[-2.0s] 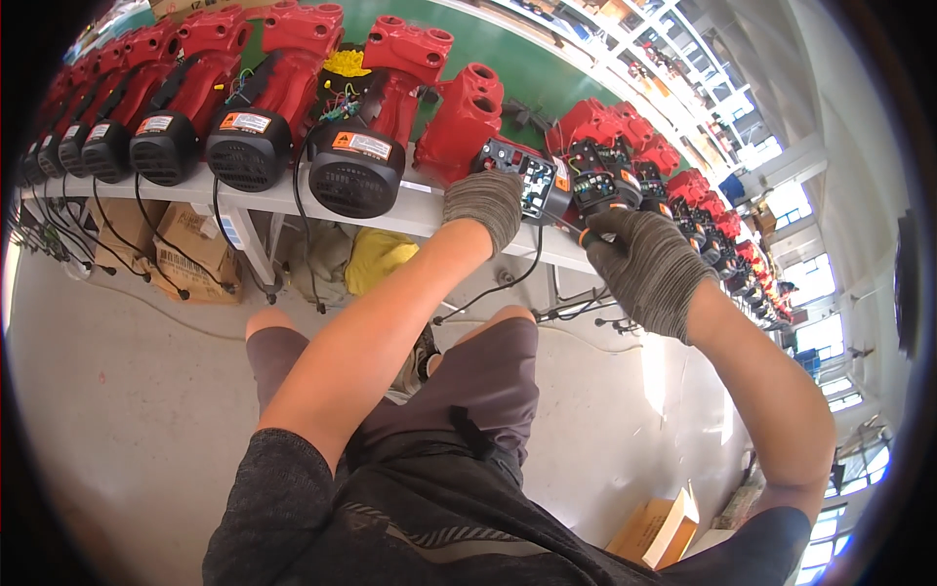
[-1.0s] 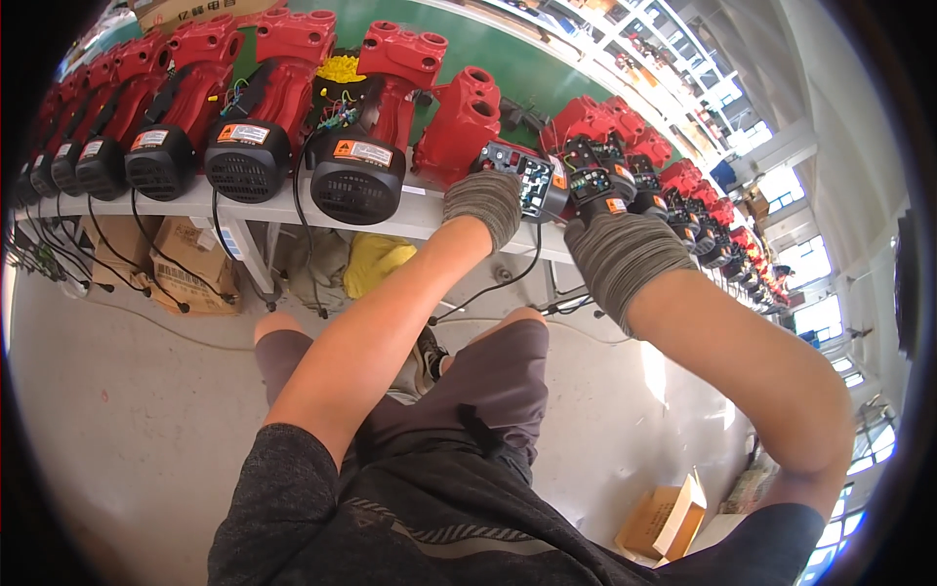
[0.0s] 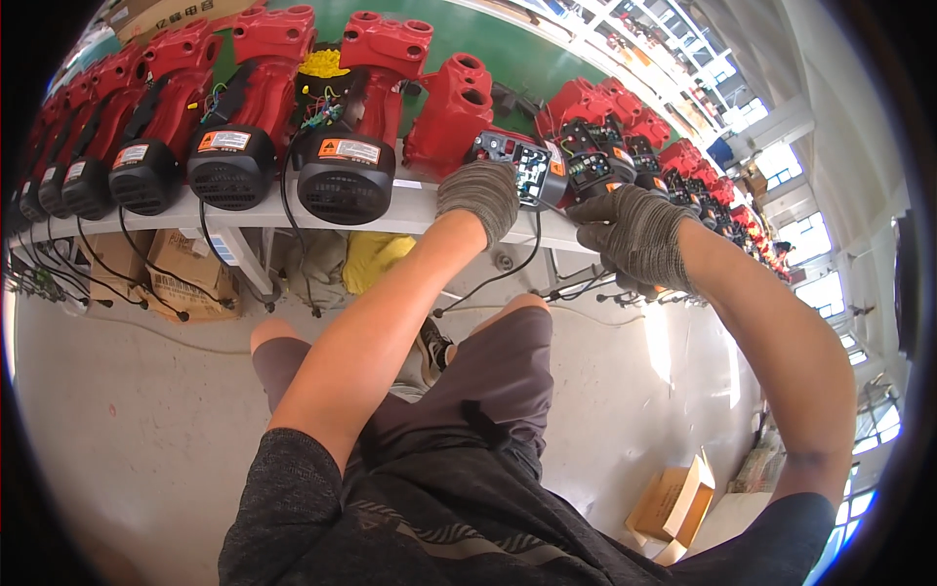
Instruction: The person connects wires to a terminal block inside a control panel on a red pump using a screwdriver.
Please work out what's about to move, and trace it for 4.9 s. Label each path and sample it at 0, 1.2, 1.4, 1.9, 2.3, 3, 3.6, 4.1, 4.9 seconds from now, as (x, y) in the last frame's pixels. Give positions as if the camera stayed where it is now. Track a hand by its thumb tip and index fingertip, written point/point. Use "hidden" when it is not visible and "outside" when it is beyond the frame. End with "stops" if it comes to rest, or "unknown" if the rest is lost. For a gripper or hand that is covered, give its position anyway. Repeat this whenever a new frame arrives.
orange and green screwdriver: hidden (560, 301) (559, 303) (549, 307) (541, 307) (483, 250) (461, 240) (480, 217) (493, 212)
black cylindrical capacitor: hidden (464, 229) (464, 229) (464, 229) (464, 229) (464, 229) (467, 225) (471, 222) (478, 215)
left hand: (502, 193)/(497, 192) (450, 193)/(456, 174) (443, 188)/(448, 167) (455, 177)/(456, 146) (456, 190)/(467, 169) (451, 181)/(462, 165) (455, 188)/(464, 175) (453, 203)/(466, 174) (471, 195)/(474, 182)
right hand: (586, 240)/(574, 234) (557, 300)/(548, 298) (555, 300)/(549, 302) (537, 302)/(530, 291) (523, 301)/(518, 290) (462, 236)/(476, 218) (436, 222)/(465, 213) (468, 198)/(469, 189) (474, 200)/(492, 185)

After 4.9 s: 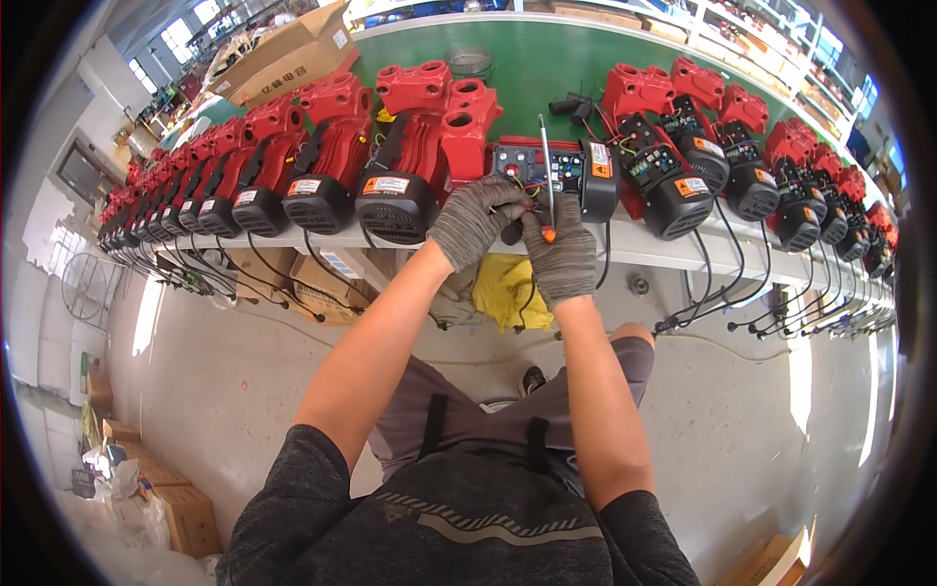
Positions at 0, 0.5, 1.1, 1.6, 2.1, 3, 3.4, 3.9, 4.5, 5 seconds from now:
orange and green screwdriver: (550, 229) (551, 231) (566, 224) (574, 229) (577, 231) (566, 211) (574, 233) (575, 225) (562, 219) (595, 223)
black cylindrical capacitor: (512, 231) (516, 241) (527, 260) hidden hidden hidden hidden hidden hidden hidden
left hand: (521, 212)/(526, 200) (523, 213)/(528, 202) (534, 227)/(547, 188) (528, 212)/(545, 199) (529, 209)/(541, 186) (529, 213)/(542, 194) (518, 213)/(529, 187) (534, 211)/(540, 193) stops
right hand: (527, 217)/(549, 200) (534, 223)/(547, 207) (549, 210)/(557, 211) (557, 216)/(561, 212) (565, 220)/(569, 196) (550, 218)/(560, 209) (551, 217)/(548, 225) (552, 206)/(547, 220) (559, 217)/(561, 198) (566, 212)/(567, 224)

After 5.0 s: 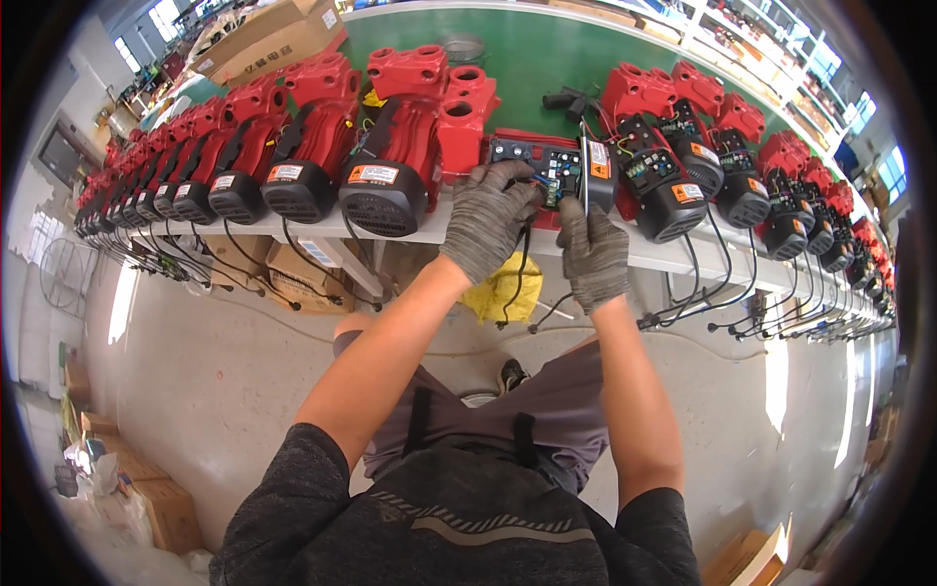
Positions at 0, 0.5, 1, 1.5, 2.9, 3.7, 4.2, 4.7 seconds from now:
orange and green screwdriver: (587, 223) (561, 224) (551, 218) (575, 230) (691, 314) (620, 263) (590, 263) (568, 270)
bunch of colored wires: (536, 183) (538, 187) (538, 186) (538, 185) (554, 187) (557, 189) (557, 191) hidden
right hand: (558, 210)/(557, 222) (539, 205)/(545, 219) (554, 223)/(549, 201) (559, 202)/(554, 214) (732, 359)/(783, 332) (649, 294)/(709, 285) (613, 305)/(642, 280) (596, 334)/(588, 295)

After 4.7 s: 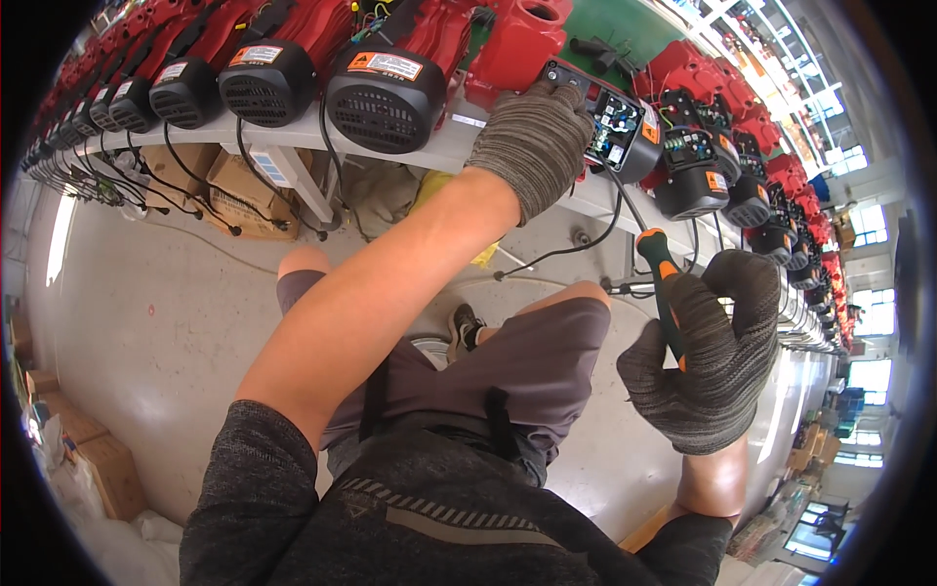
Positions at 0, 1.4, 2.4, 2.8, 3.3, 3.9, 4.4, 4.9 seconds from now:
orange and green screwdriver: (650, 240) (672, 234) (672, 244) (666, 244) (671, 244) (670, 243) (675, 244) (680, 244)
left hand: (570, 144)/(573, 122) (559, 143)/(570, 126) (556, 148)/(563, 128) (549, 138)/(549, 126) (558, 149)/(568, 124) (538, 139)/(554, 121) (532, 147)/(553, 125) (539, 146)/(546, 139)
right hand: (662, 318)/(682, 278) (685, 290)/(714, 264) (672, 297)/(708, 270) (644, 305)/(692, 269) (654, 293)/(697, 268) (660, 296)/(697, 276) (655, 299)/(705, 272) (658, 300)/(709, 272)

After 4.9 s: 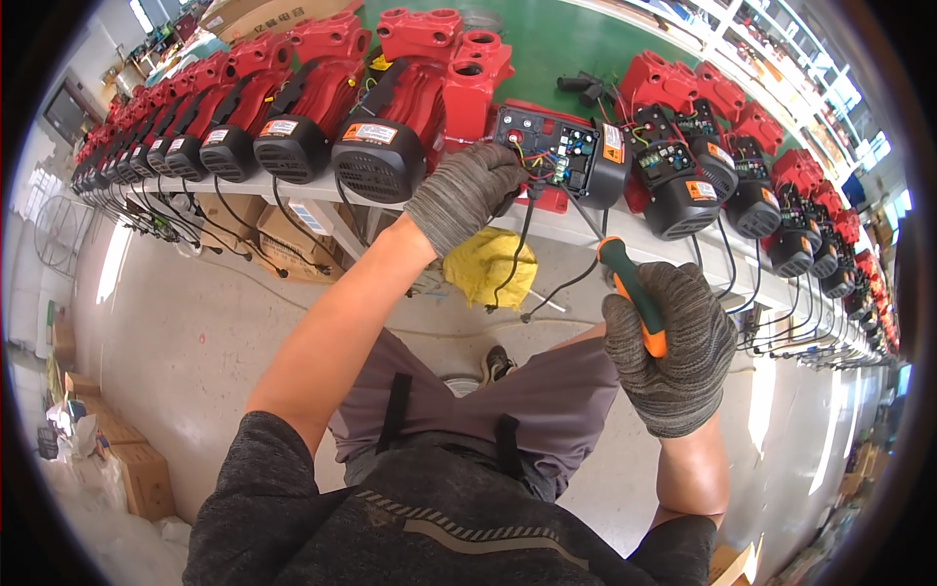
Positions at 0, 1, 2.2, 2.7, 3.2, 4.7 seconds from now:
left hand: (516, 186)/(525, 179) (534, 192)/(541, 183) (528, 180)/(527, 173) (526, 184)/(533, 169) (541, 186)/(537, 175) (527, 189)/(543, 173)
right hand: (603, 308)/(641, 271) (619, 297)/(653, 265) (623, 295)/(660, 264) (629, 305)/(651, 263) (614, 311)/(641, 277) (619, 325)/(633, 269)

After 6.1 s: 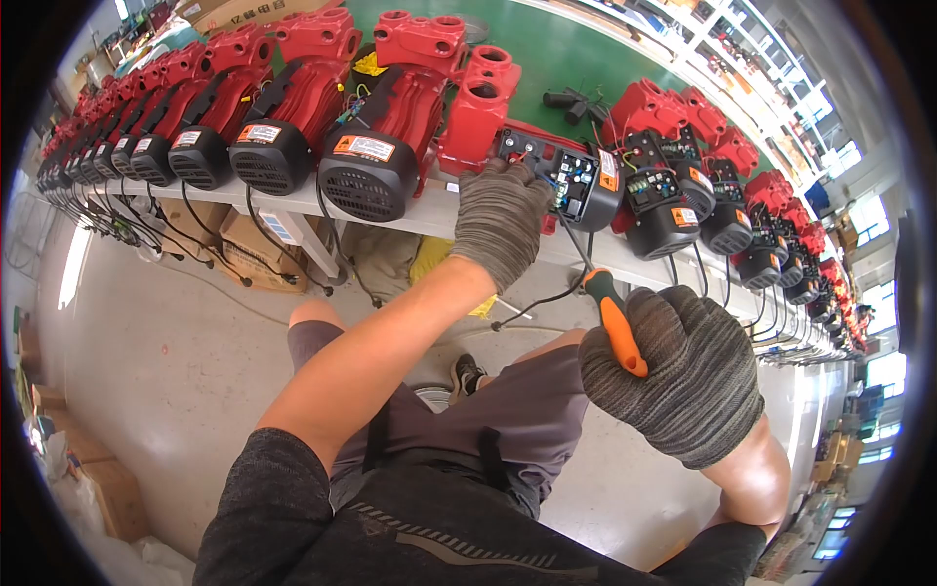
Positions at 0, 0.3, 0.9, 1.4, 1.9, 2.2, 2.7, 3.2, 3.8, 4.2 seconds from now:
left hand: (538, 201)/(539, 194) (538, 202)/(542, 195) (541, 206)/(544, 200) (543, 209)/(545, 199) (541, 211)/(546, 198) (542, 211)/(546, 197) (541, 210)/(545, 196) (540, 213)/(546, 197) (544, 210)/(547, 196) (557, 210)/(562, 198)
right hand: (633, 361)/(596, 341) (618, 345)/(609, 301) (613, 357)/(616, 314) (613, 363)/(616, 298) (613, 345)/(610, 298) (624, 339)/(608, 283) (632, 352)/(624, 303) (646, 353)/(625, 296) (637, 339)/(622, 297) (637, 342)/(616, 303)

